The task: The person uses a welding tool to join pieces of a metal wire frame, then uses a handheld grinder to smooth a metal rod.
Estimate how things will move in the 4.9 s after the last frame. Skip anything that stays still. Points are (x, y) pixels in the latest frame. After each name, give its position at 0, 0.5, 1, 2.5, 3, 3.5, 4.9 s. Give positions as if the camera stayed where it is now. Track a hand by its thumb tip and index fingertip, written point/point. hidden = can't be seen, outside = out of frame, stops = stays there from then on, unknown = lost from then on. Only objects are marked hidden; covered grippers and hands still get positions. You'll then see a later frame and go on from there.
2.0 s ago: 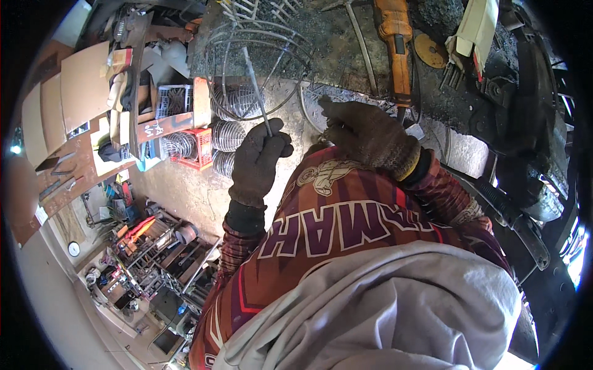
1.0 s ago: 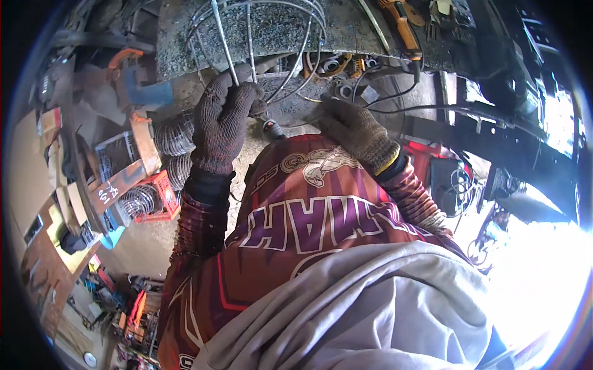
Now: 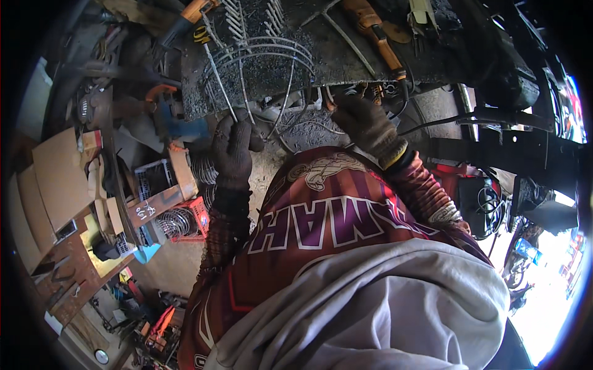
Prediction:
thin straight metal rod: (221, 83) (218, 83) (228, 83) (210, 98) (250, 63) (257, 62) (260, 63)
hammer with steel pipe handle: hidden hidden hidden hidden (394, 81) (354, 102) (355, 104)
left hand: (242, 119)/(247, 113) (240, 122)/(241, 112) (246, 119)/(250, 112) (239, 126)/(238, 115) (234, 106)/(230, 95) (240, 101)/(241, 85) (242, 100)/(242, 88)
right hand: (336, 122)/(336, 101) (335, 97)/(335, 77) (328, 115)/(328, 100) outside (366, 104)/(359, 106) (319, 124)/(329, 123) (326, 129)/(336, 131)

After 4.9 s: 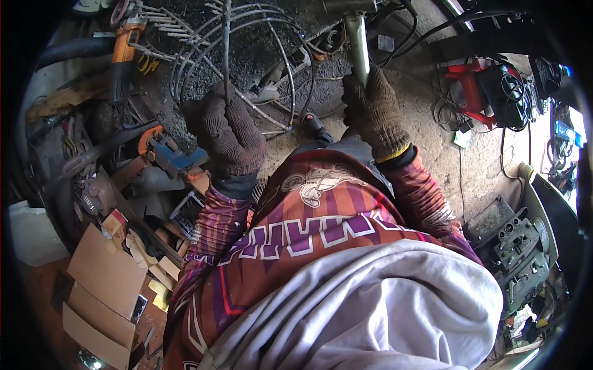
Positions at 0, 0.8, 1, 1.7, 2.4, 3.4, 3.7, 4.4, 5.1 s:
thin straight metal rod: (227, 51) (223, 48) (227, 48) (207, 62) (121, 129) hidden hidden (322, 72) (291, 41)
hammer with steel pipe handle: (358, 42) (357, 40) (365, 35) outside outside hidden hidden hidden outside
left hand: (233, 101)/(224, 89) (229, 103)/(219, 88) (229, 103)/(220, 89) (226, 105)/(212, 97) (152, 158)/(154, 151) (309, 71)/(288, 61) (318, 61)/(305, 50) (379, 69)/(357, 52) (395, 92)/(350, 68)
right hand: (343, 82)/(352, 79) (344, 81)/(353, 76) (347, 76)/(355, 70) outside outside (377, 42)/(366, 17) (380, 52)/(364, 29) (286, 57)/(269, 56) (321, 68)/(302, 46)

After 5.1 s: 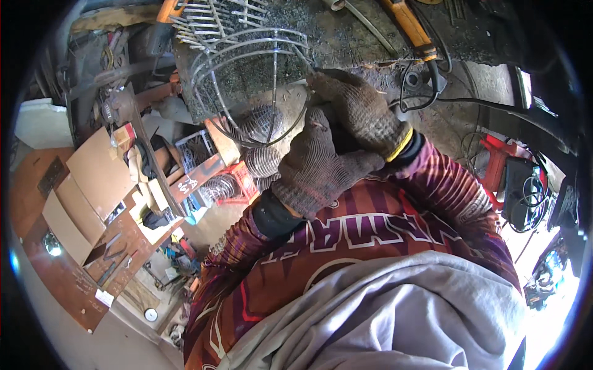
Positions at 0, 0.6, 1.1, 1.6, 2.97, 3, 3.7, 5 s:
thin straight metal rod: (308, 65) (297, 68) (297, 70) (294, 62) (329, 27) (331, 24) (334, 29) hidden
large orange Ingco angle grinder: (404, 17) (404, 17) (404, 17) (404, 17) (404, 17) (404, 17) outside hidden
left hand: (369, 157)/(343, 116) (342, 170)/(318, 129) (334, 172)/(313, 130) (327, 172)/(310, 130) (329, 181)/(325, 137) (329, 179)/(324, 136) (350, 165)/(341, 132) outside
right hand: (314, 107)/(308, 80) (301, 96)/(294, 90) (302, 91)/(291, 90) (299, 90)/(289, 88) (335, 48)/(336, 22) (337, 49)/(339, 20) (408, 24)/(403, 14) (478, 208)/(500, 155)

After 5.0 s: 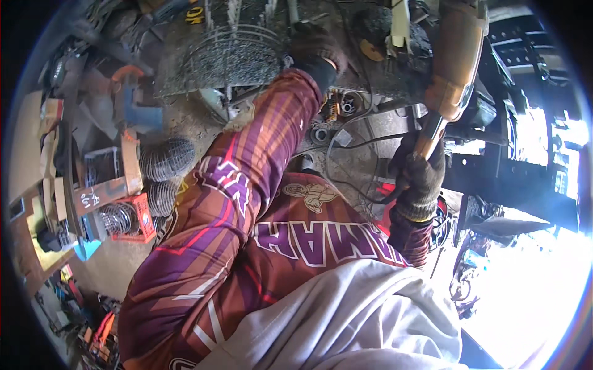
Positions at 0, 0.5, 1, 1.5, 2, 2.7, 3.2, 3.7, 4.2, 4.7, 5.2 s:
large orange Ingco angle grinder: (456, 60) (433, 78) (362, 103) (351, 130) (348, 125) (346, 119) stops
slim T-shaped chipping hammer: hidden (362, 90) (350, 69) (337, 48) stops
left hand: (332, 49)/(320, 36) (345, 49)/(334, 42) (396, 142)/(386, 119) (369, 155)/(365, 133) (369, 155)/(364, 133) (364, 147)/(360, 128) (367, 144)/(360, 126) stops
right hand: (412, 152)/(415, 130) (410, 169)/(415, 148) (380, 180)/(394, 156) (362, 193)/(367, 168) (362, 195)/(365, 166) (366, 194)/(367, 162) (368, 194)/(366, 161) (364, 188)/(366, 164) (370, 193)/(368, 160) stops

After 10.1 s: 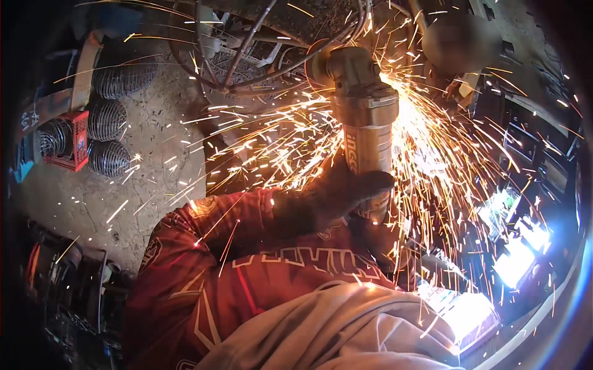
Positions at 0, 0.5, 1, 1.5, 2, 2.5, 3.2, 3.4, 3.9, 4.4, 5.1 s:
large orange Ingco angle grinder: (366, 126) (369, 130) (368, 132) (367, 129) (365, 127) (366, 124) (388, 132) (413, 134) (420, 99) (409, 83) (406, 56)
left hand: (391, 183)/(385, 161) (388, 182)/(382, 160) (388, 188)/(384, 162) (387, 185)/(383, 156) (387, 185)/(385, 155) (384, 184)/(381, 155) (402, 196)/(398, 162) (423, 201)/(420, 165) (439, 153)/(427, 133) (333, 120)/(338, 109) (304, 121)/(304, 110)
right hand: (351, 218)/(364, 194) (354, 219)/(367, 191) (351, 223)/(362, 193) (350, 220)/(362, 192) (349, 216)/(363, 189) (349, 215)/(360, 185) (354, 221)/(370, 193) (366, 218)/(380, 192) (365, 186)/(386, 155) (379, 161)/(377, 143) (377, 127)/(374, 121)

